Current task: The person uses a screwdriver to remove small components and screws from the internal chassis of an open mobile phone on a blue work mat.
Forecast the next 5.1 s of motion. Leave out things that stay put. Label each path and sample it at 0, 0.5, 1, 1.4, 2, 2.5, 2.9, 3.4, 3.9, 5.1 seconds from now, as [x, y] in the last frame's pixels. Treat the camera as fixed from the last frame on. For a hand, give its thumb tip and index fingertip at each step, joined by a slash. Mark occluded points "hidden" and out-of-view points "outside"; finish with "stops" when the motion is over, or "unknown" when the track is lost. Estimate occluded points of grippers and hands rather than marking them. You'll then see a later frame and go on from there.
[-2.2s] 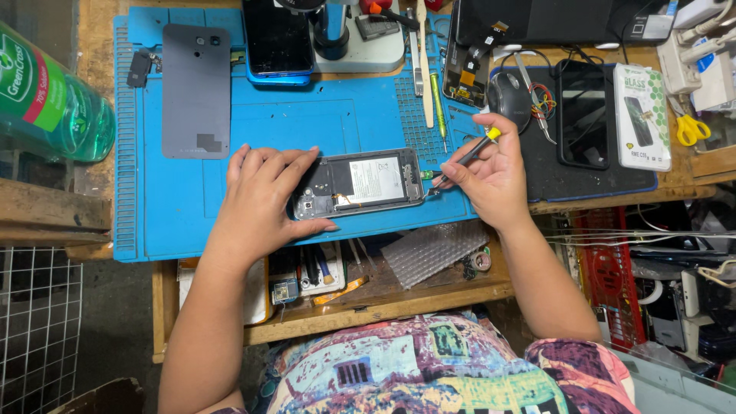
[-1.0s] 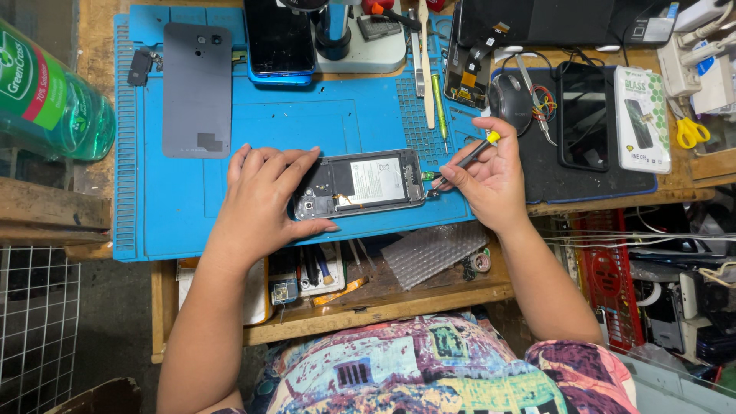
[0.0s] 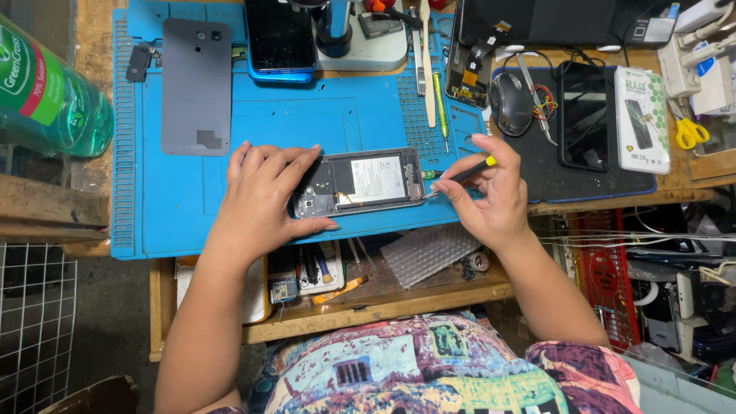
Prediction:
black screwdriver with yellow cap: [462, 176] [448, 187] [445, 194] [447, 187] [452, 183] [448, 187] [446, 186] [446, 190] [422, 122] [452, 154]
right hand: [442, 181]/[477, 137] [439, 203]/[448, 170] [441, 200]/[443, 179] [437, 203]/[447, 174] [435, 194]/[445, 168] [433, 199]/[440, 171] [434, 200]/[439, 167] [422, 206]/[442, 174] [404, 132]/[415, 91] [434, 163]/[458, 114]

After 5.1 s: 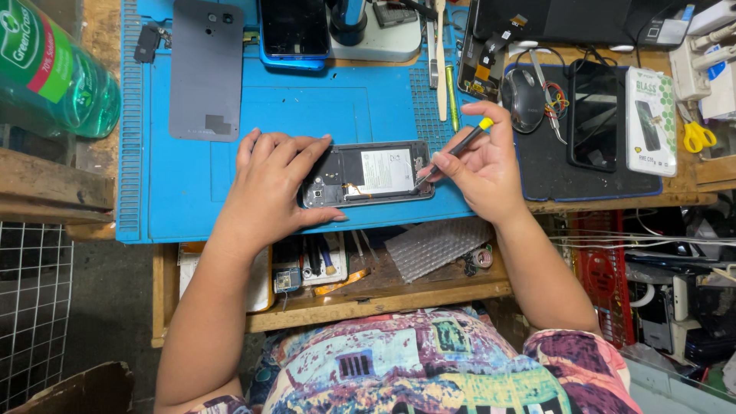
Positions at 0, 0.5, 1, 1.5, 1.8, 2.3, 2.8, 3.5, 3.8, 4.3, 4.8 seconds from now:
black screwdriver with yellow cap: [459, 148] [467, 157] [467, 158] [466, 170] [461, 176] [455, 182] [446, 185] [449, 184] [448, 186] [446, 187] [441, 192]
right hand: [440, 157]/[467, 108] [449, 161]/[477, 117] [449, 161]/[479, 120] [447, 174]/[479, 136] [440, 182]/[470, 149] [436, 191]/[462, 161] [435, 198]/[445, 163] [438, 193]/[440, 166] [425, 196]/[444, 164] [417, 196]/[442, 167] [426, 199]/[438, 179]

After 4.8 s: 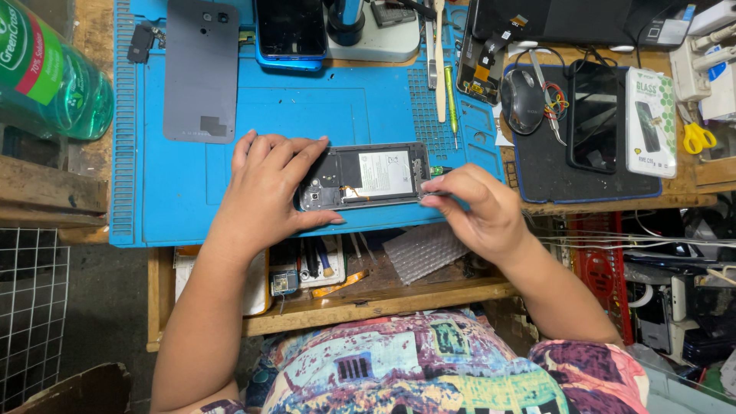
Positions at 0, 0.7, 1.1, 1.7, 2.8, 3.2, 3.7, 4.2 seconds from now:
black screwdriver with yellow cap: [442, 193] [446, 191] [445, 188] [445, 188] [472, 174] [472, 149] [480, 150] [496, 149]
left hand: [340, 224]/[322, 140] [338, 224]/[321, 140] [339, 223]/[322, 140] [339, 223]/[322, 140] [336, 228]/[319, 134] [322, 225]/[312, 134] stops
right hand: [426, 200]/[439, 181] [418, 202]/[447, 174] [426, 198]/[443, 171] [426, 194]/[438, 171] [450, 179]/[490, 151] [480, 157]/[487, 158] [493, 159]/[490, 153] [508, 155]/[511, 148]

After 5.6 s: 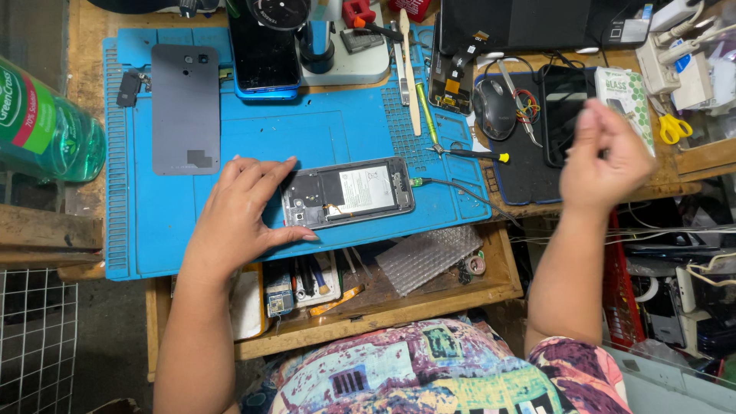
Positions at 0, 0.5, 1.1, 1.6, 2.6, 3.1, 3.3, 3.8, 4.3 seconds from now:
bubble wrap piece: [428, 259] [428, 259] [428, 259] [428, 259] [423, 267] [484, 259] [421, 260] [383, 264] [421, 285]
right hand: [590, 113]/[597, 103] [733, 157]/[707, 148] [700, 160]/[691, 147] [642, 136]/[643, 140] [438, 267]/[431, 244] [531, 269]/[522, 257] [453, 276]/[445, 267] [409, 302]/[401, 277] [448, 283]/[435, 275]

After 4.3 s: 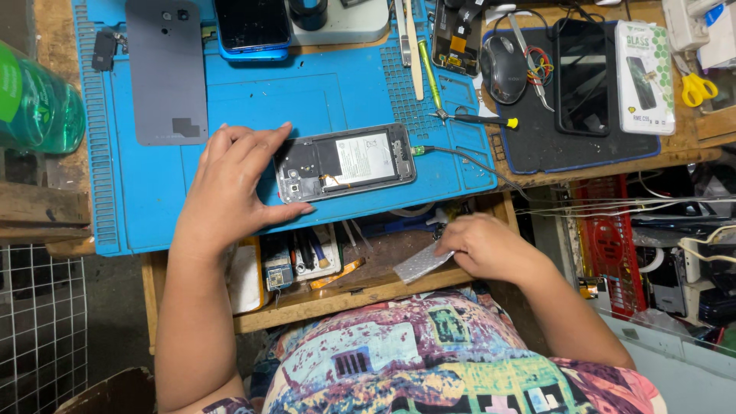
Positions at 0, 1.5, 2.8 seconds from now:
bubble wrap piece: [423, 262] [388, 263] [388, 263]
left hand: [308, 212]/[287, 127] [316, 207]/[301, 115] [313, 210]/[297, 125]
right hand: [452, 260]/[438, 252] [324, 241]/[319, 219] [387, 252]/[351, 240]

